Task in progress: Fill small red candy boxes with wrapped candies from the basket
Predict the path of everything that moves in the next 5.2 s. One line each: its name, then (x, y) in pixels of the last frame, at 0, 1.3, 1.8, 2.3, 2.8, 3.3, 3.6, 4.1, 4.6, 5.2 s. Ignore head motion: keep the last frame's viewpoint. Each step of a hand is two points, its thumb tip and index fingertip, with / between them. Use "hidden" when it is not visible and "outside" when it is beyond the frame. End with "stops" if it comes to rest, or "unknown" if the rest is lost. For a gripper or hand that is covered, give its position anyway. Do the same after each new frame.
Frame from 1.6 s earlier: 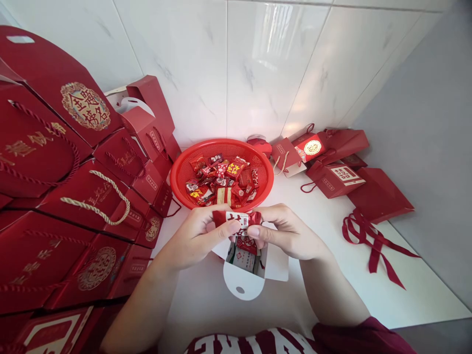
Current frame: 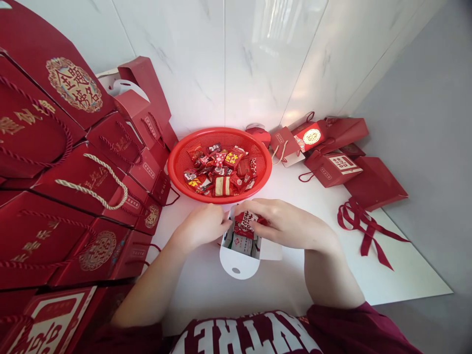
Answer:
red and white wrapped candy: (246, 221) (235, 227) (235, 227) (235, 227) (235, 227) (235, 227) (235, 227) (235, 227) hidden hidden
left hand: (229, 222)/(223, 232) (218, 223)/(213, 239) (202, 242)/(204, 241) (232, 260)/(224, 232) (232, 261)/(228, 220) (230, 263)/(229, 229) (231, 261)/(224, 237) (233, 263)/(221, 242) (233, 262)/(231, 232) (230, 256)/(230, 223)
right hand: (254, 223)/(239, 223) (244, 218)/(233, 226) (273, 210)/(271, 208) (252, 251)/(245, 219) (273, 240)/(258, 222) (248, 267)/(240, 235) (252, 258)/(250, 243) (248, 246)/(253, 243) (247, 242)/(241, 224) (250, 240)/(248, 213)

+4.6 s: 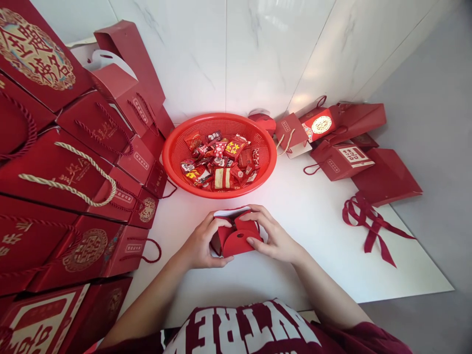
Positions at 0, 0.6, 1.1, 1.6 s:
left hand: (231, 258)/(230, 228) (229, 253)/(229, 220) (226, 248)/(233, 217) (218, 236)/(229, 219)
right hand: (248, 240)/(241, 222) (251, 238)/(249, 210) (247, 243)/(237, 223) (239, 269)/(227, 234)

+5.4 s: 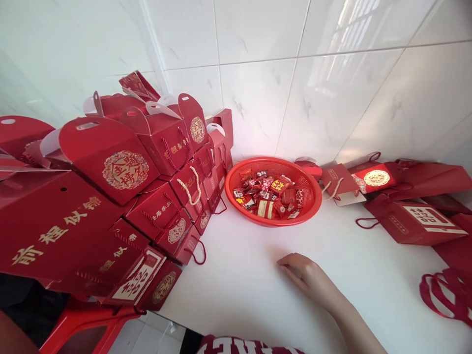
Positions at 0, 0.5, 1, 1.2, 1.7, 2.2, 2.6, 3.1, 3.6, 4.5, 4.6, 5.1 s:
red and cream candy box with cord handles: (341, 185) (341, 185) (341, 185) (341, 185) (341, 185) (364, 247) (287, 255) (283, 262) (275, 263) (279, 260) stops
right hand: (286, 267)/(279, 268) (287, 264)/(280, 265) (303, 239)/(301, 231) (324, 218)/(324, 212) (323, 190)/(326, 186) (377, 213)/(367, 211) (325, 278)/(319, 284) (313, 260)/(307, 262) (288, 257)/(294, 251) (302, 257)/(296, 256) (300, 255)/(293, 257) (287, 250)/(278, 235)

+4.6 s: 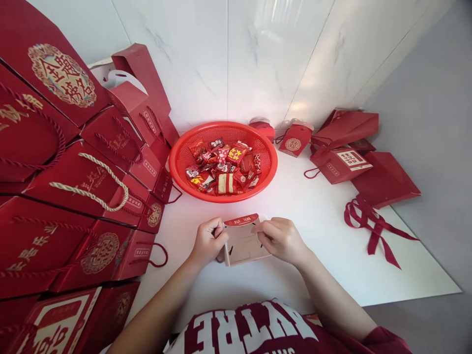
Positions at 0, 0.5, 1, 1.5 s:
red and cream candy box with cord handles: (244, 242) (245, 245) (246, 248) (231, 240)
left hand: (225, 233)/(214, 238) (229, 232)/(222, 233) (230, 229)/(237, 228) (212, 218)/(219, 218)
right hand: (262, 230)/(255, 235) (249, 231)/(238, 218) (243, 226)/(240, 226) (242, 241)/(236, 222)

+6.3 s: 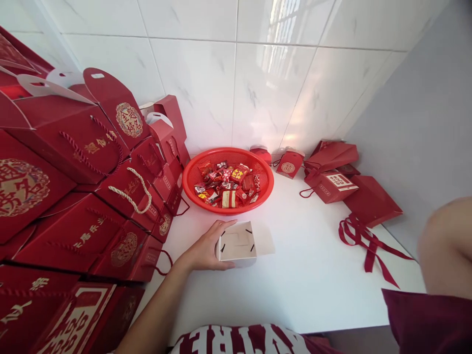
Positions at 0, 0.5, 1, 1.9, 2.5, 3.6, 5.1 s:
red and gold candy packet with bride and groom picture: hidden hidden hidden (214, 183) (244, 197) (233, 204) (236, 203)
left hand: (231, 270)/(235, 223) (230, 269)/(235, 223) (231, 271)/(235, 223) (232, 273)/(236, 223) (230, 217)/(225, 216) (242, 219)/(242, 221) (233, 209)/(224, 220)

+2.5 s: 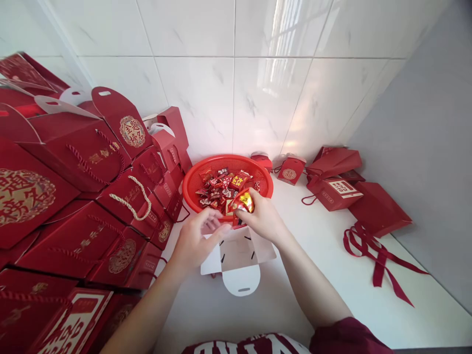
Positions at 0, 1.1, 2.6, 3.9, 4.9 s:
red and gold candy packet with bride and groom picture: (243, 205) (231, 211) (233, 210) (236, 219) (232, 225)
left hand: (227, 225)/(224, 223) (238, 227)/(239, 229) (230, 217)/(221, 227) (238, 230)/(239, 227) (234, 234)/(238, 229)
right hand: (236, 211)/(241, 205) (233, 226)/(242, 237) (238, 217)/(247, 234) (237, 220)/(237, 229) (235, 235)/(244, 246)

